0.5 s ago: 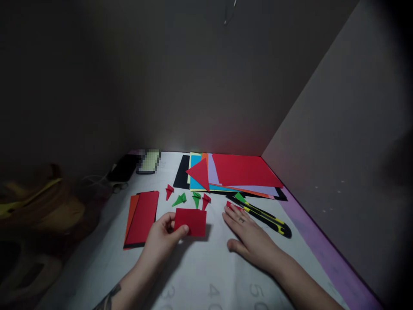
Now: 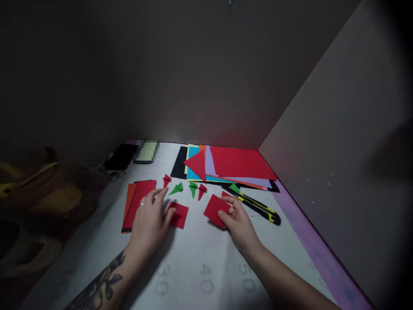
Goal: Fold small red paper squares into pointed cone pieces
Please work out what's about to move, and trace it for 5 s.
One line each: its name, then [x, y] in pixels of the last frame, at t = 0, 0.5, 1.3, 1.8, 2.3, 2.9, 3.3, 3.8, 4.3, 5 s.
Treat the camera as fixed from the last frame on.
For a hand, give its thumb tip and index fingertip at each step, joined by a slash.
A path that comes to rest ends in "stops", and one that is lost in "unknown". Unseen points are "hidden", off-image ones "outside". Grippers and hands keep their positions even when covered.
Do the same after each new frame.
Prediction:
red paper square (worked piece): [217, 210] [196, 225] [205, 226] [206, 230] [206, 231] [206, 231] [206, 231] [205, 227] stops
left hand: [179, 209]/[174, 195] [196, 221]/[194, 217] [203, 235]/[200, 239] [205, 236]/[194, 243] [205, 237]/[194, 244] [204, 238]/[193, 244] [205, 237]/[194, 244] [199, 229]/[194, 231] [199, 227]/[192, 231] [199, 228]/[195, 217]
right hand: [218, 210]/[221, 201] [212, 230]/[203, 223] [210, 226]/[213, 227] [211, 226]/[216, 230] [211, 227]/[216, 230] [210, 226]/[217, 230] [210, 225]/[217, 229] [213, 223]/[219, 214] [216, 222]/[225, 214] [214, 222]/[221, 218]

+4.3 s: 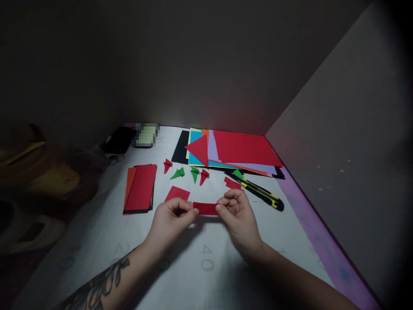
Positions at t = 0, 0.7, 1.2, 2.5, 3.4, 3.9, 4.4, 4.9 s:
left hand: [199, 210]/[192, 213] [199, 211]/[195, 201] [201, 214]/[199, 211] [200, 215]/[200, 203] [198, 216]/[198, 195] [194, 213]/[191, 206] [188, 213]/[192, 213] [201, 224]/[200, 203]
right hand: [216, 205]/[226, 198] [214, 206]/[222, 202] [212, 211]/[216, 210] [207, 216]/[209, 221] [211, 213]/[215, 218] [221, 201]/[223, 206] [214, 209]/[214, 202] [215, 213]/[213, 206]

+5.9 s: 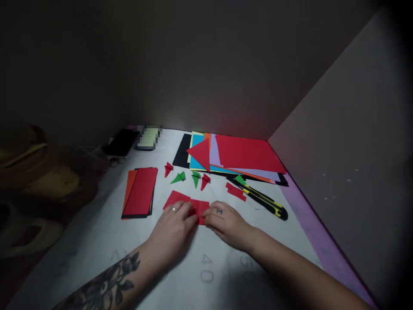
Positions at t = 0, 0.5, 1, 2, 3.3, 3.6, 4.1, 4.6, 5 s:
left hand: [194, 224]/[198, 220] [196, 235]/[201, 223] [193, 236]/[200, 229] [201, 238]/[202, 227] [192, 234]/[198, 229] [187, 215]/[191, 214] [195, 223]/[203, 217] [195, 229]/[201, 222] [195, 236]/[204, 228]
right hand: [208, 223]/[204, 227] [205, 216]/[205, 219] [206, 209]/[206, 213] [206, 209]/[207, 213] [215, 224]/[203, 223] [214, 224]/[200, 221] [217, 225]/[204, 228] [214, 218]/[199, 209] [226, 204]/[213, 199]

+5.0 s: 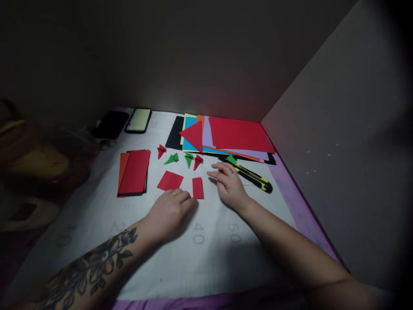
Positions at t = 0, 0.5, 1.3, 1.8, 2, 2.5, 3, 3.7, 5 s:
red paper square (worked piece): [198, 188] [195, 189] [191, 188] [193, 187] [193, 186] [193, 187] [193, 187] [193, 188] [189, 188]
left hand: [188, 208]/[196, 202] [183, 192]/[191, 187] [188, 194]/[188, 196] [188, 189]/[187, 192] [189, 189]/[187, 191] [187, 188]/[184, 191] [187, 188]/[185, 191] [186, 187]/[185, 191] [178, 185]/[181, 180]
right hand: [216, 180]/[204, 176] [203, 196]/[193, 194] [203, 201]/[192, 199] [202, 203]/[190, 203] [202, 202]/[189, 200] [201, 203]/[189, 203] [205, 199]/[191, 199] [202, 202]/[189, 200] [208, 197]/[194, 198]

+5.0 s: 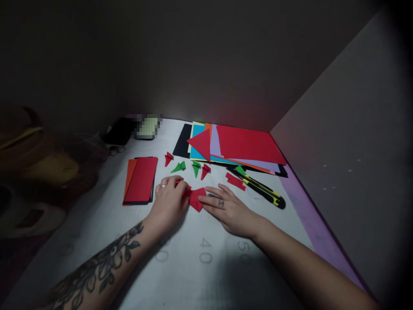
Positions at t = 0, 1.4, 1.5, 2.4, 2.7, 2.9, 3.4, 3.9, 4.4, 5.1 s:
red paper square (worked piece): [197, 199] [209, 207] [209, 208] [204, 210] [195, 211] [189, 217] [188, 217] [197, 211] [201, 214] [203, 208]
left hand: [186, 194]/[188, 189] [200, 202]/[200, 203] [199, 202]/[199, 201] [194, 200]/[193, 206] [203, 208]/[204, 211] [186, 190]/[189, 192] [188, 211]/[185, 211] [198, 203]/[188, 208] [205, 210]/[196, 214] [206, 212]/[205, 204]
right hand: [217, 210]/[202, 209] [207, 206]/[200, 199] [207, 209]/[201, 202] [217, 210]/[209, 198] [210, 205]/[209, 210] [209, 209]/[204, 209] [203, 213]/[199, 203] [211, 211]/[206, 210] [212, 212]/[207, 210] [211, 207]/[212, 202]

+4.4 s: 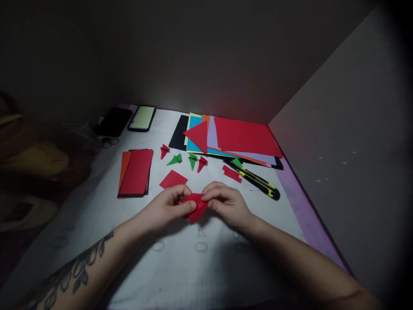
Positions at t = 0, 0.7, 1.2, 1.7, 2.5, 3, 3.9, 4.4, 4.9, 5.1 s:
red paper square (worked piece): [196, 207] [198, 201] [202, 201] [201, 205] [202, 209] [189, 193] [203, 204] [202, 202] [195, 203] [194, 197]
left hand: [200, 202]/[191, 206] [201, 204]/[200, 196] [199, 202]/[201, 202] [196, 204]/[198, 210] [199, 200]/[198, 203] [184, 183]/[183, 188] [199, 202]/[197, 211] [194, 201]/[195, 210] [193, 193]/[190, 199] [187, 184]/[184, 191]
right hand: [206, 204]/[202, 202] [206, 199]/[207, 194] [206, 200]/[207, 197] [204, 200]/[206, 193] [202, 202]/[204, 208] [203, 198]/[203, 200] [201, 200]/[204, 202] [213, 182]/[214, 186] [201, 199]/[203, 206] [204, 195]/[207, 202]

